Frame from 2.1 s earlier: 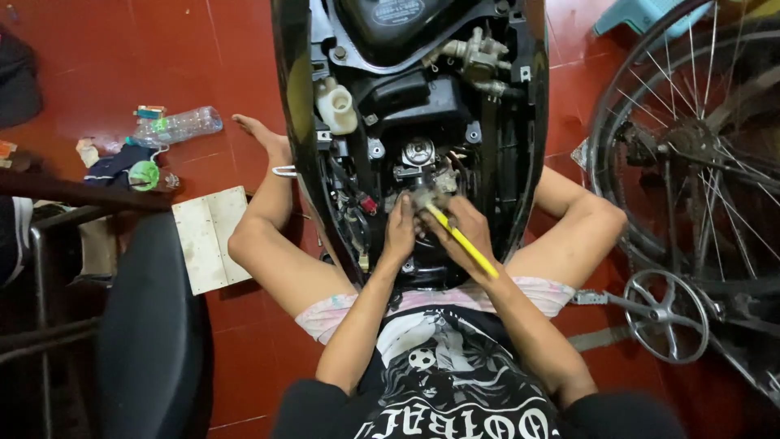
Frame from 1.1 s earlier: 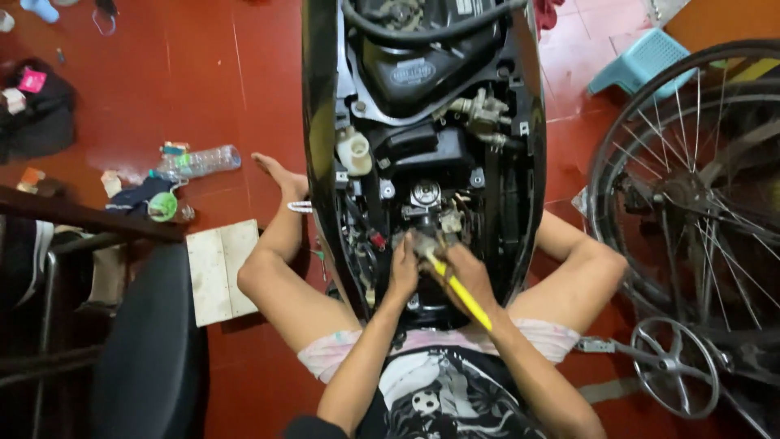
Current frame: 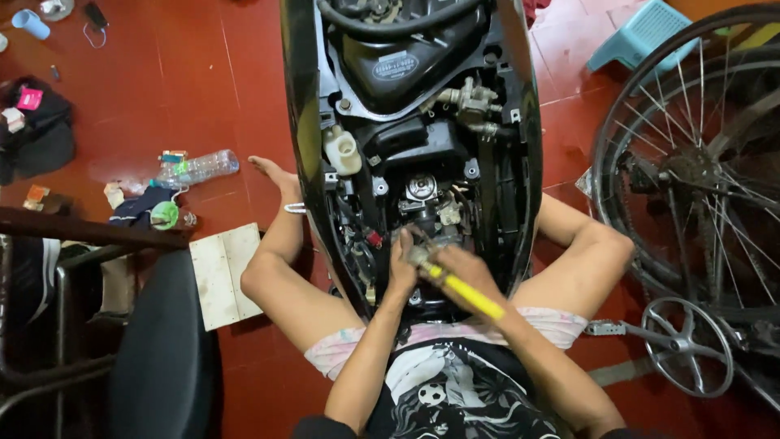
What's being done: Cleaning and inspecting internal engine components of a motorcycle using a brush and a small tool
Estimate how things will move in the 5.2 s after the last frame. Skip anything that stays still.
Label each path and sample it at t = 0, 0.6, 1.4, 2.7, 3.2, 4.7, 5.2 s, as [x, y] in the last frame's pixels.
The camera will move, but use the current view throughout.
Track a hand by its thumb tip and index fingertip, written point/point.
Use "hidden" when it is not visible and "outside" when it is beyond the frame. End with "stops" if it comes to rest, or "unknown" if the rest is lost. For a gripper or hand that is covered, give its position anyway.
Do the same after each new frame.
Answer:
yellow-handled brush: [456, 284] [483, 254] [490, 270] [485, 257] [471, 277] [489, 266] [476, 278]
right hand: [429, 280]/[432, 265] [451, 243]/[455, 245] [455, 265]/[466, 265] [448, 249]/[453, 245] [432, 266]/[447, 271] [453, 251]/[458, 258] [438, 265]/[448, 272]

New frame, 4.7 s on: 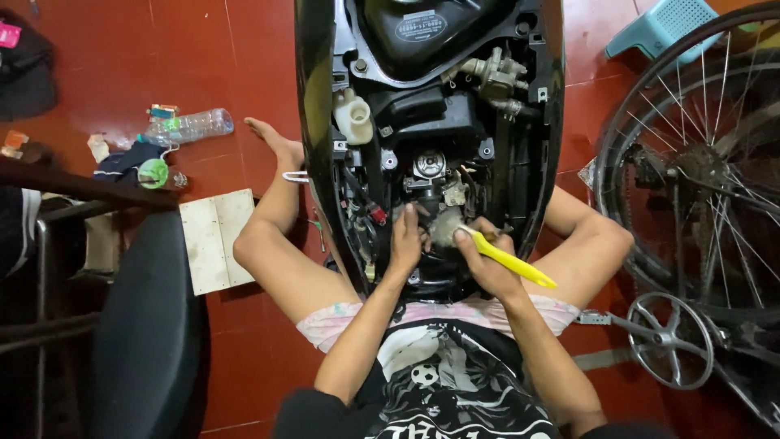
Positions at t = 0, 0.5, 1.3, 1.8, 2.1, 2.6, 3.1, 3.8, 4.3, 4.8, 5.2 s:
yellow-handled brush: [494, 252] [479, 264] [477, 265] [485, 254] [475, 266] [488, 244] [488, 248] [480, 258] [484, 250] [469, 267] [488, 255]
right hand: [458, 235]/[462, 242] [442, 248]/[452, 256] [440, 255]/[452, 254] [443, 242]/[453, 249] [436, 254]/[450, 255] [447, 239]/[454, 246] [445, 240]/[454, 247] [442, 251]/[454, 254] [442, 245]/[452, 253] [433, 260]/[448, 258] [449, 249]/[456, 253]

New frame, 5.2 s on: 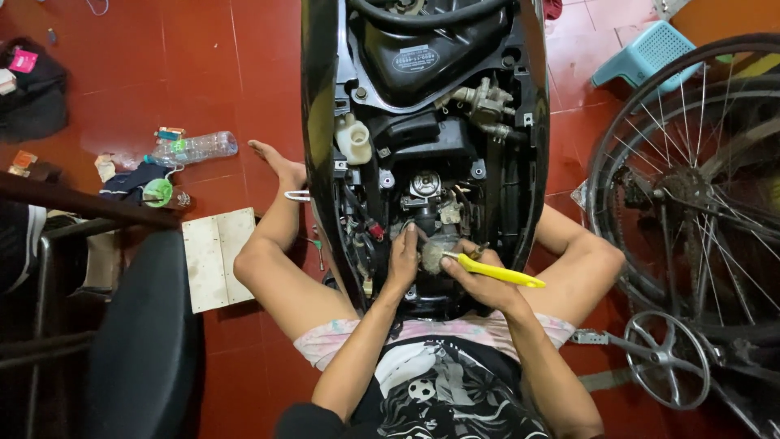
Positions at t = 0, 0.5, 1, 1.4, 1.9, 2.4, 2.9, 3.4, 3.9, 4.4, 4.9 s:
yellow-handled brush: [483, 268] [478, 265] [478, 267] [477, 265] [467, 278] [468, 276] stops
right hand: [445, 263]/[452, 267] [437, 262]/[444, 266] [439, 262]/[446, 269] [438, 260]/[443, 264] [433, 266]/[445, 266] [430, 270]/[441, 269] [433, 270]/[445, 273] stops

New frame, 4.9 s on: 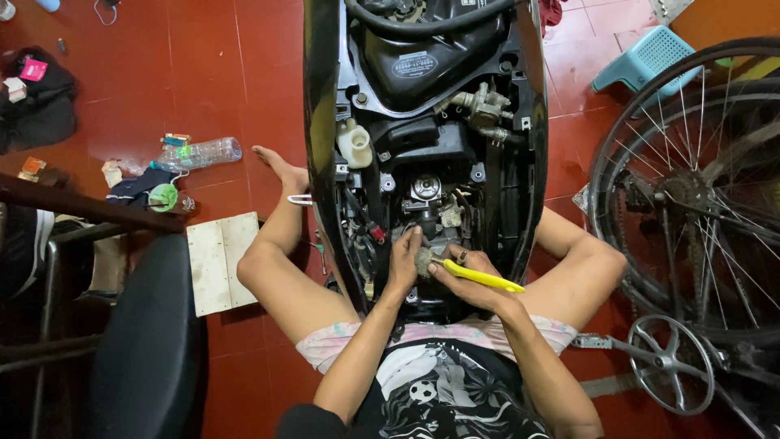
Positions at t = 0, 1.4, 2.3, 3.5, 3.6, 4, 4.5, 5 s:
yellow-handled brush: [469, 274] [469, 274] [469, 275] [469, 275] [469, 275] [468, 275] [468, 275] [481, 260]
right hand: [435, 268]/[445, 272] [434, 269]/[444, 272] [434, 270]/[443, 273] [434, 269]/[445, 273] [434, 271]/[443, 272] [434, 269]/[442, 272] [434, 271]/[442, 272] [444, 253]/[449, 261]

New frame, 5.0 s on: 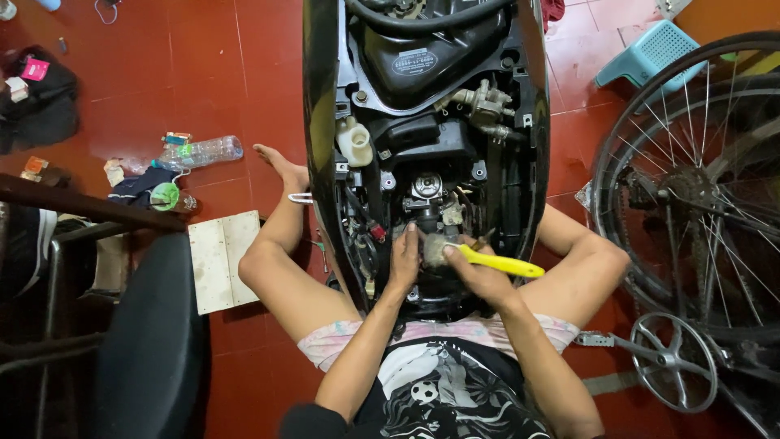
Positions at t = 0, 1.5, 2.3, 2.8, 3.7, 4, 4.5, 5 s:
yellow-handled brush: [484, 259] [504, 255] [486, 271] [490, 263] [515, 274] [486, 294] [478, 299] [472, 310]
Y-shaped socket wrench: [485, 239] [508, 236] [498, 254] [504, 252] [529, 260] hidden hidden hidden
left hand: [414, 226]/[424, 250] [427, 245]/[430, 235] [424, 247]/[424, 237] [428, 242]/[433, 235] [406, 227]/[414, 207] [401, 230]/[404, 212] stops
right hand: [446, 251]/[451, 259] [474, 244]/[475, 262] [457, 249]/[456, 268] [488, 239]/[473, 272] [486, 266]/[487, 269] [453, 277]/[461, 281] [448, 279]/[453, 286] [437, 286]/[445, 288]

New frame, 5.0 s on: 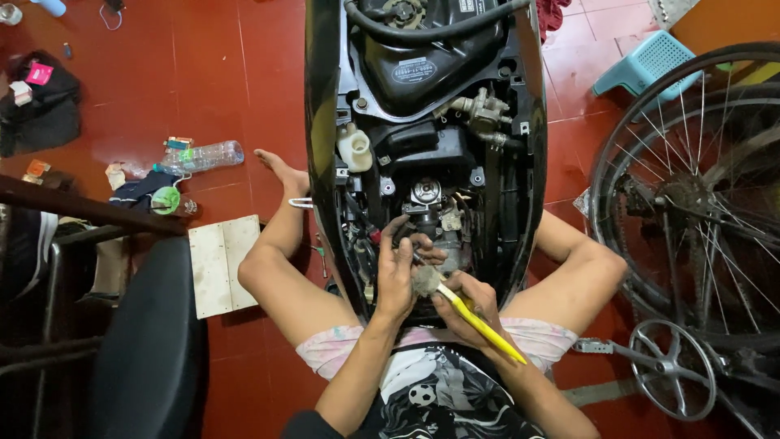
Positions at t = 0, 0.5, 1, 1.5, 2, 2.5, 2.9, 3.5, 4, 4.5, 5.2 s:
yellow-handled brush: [469, 317] [474, 297] [477, 306] [492, 288] [480, 282] [475, 294] [365, 280] [342, 289] [357, 280] [334, 279] [397, 314]
Y-shaped socket wrench: hidden hidden hidden hidden [449, 255] [440, 270] [448, 250] [449, 262] [442, 258] [438, 255] [430, 250]
small dark cylindrical tool: [411, 250] [404, 237] [407, 244] [349, 247] hidden hidden hidden [354, 310] [364, 318] [351, 316] hidden
left hand: [403, 239]/[404, 216] [399, 234]/[396, 212] [400, 241]/[396, 220] [349, 252]/[348, 235] [423, 280]/[422, 292] [433, 292]/[429, 271] [341, 287]/[347, 261] [324, 292]/[340, 273] [341, 297]/[339, 267] [325, 295]/[336, 272] [356, 309]/[351, 290]
right hand: [435, 293]/[442, 295] [449, 280]/[452, 288] [446, 285]/[452, 293] [456, 280]/[459, 278] [443, 273]/[443, 267] [437, 294]/[441, 278] [452, 270]/[445, 255] [447, 271]/[448, 262] [442, 271]/[439, 261] [444, 272]/[438, 253] [417, 364]/[417, 350]

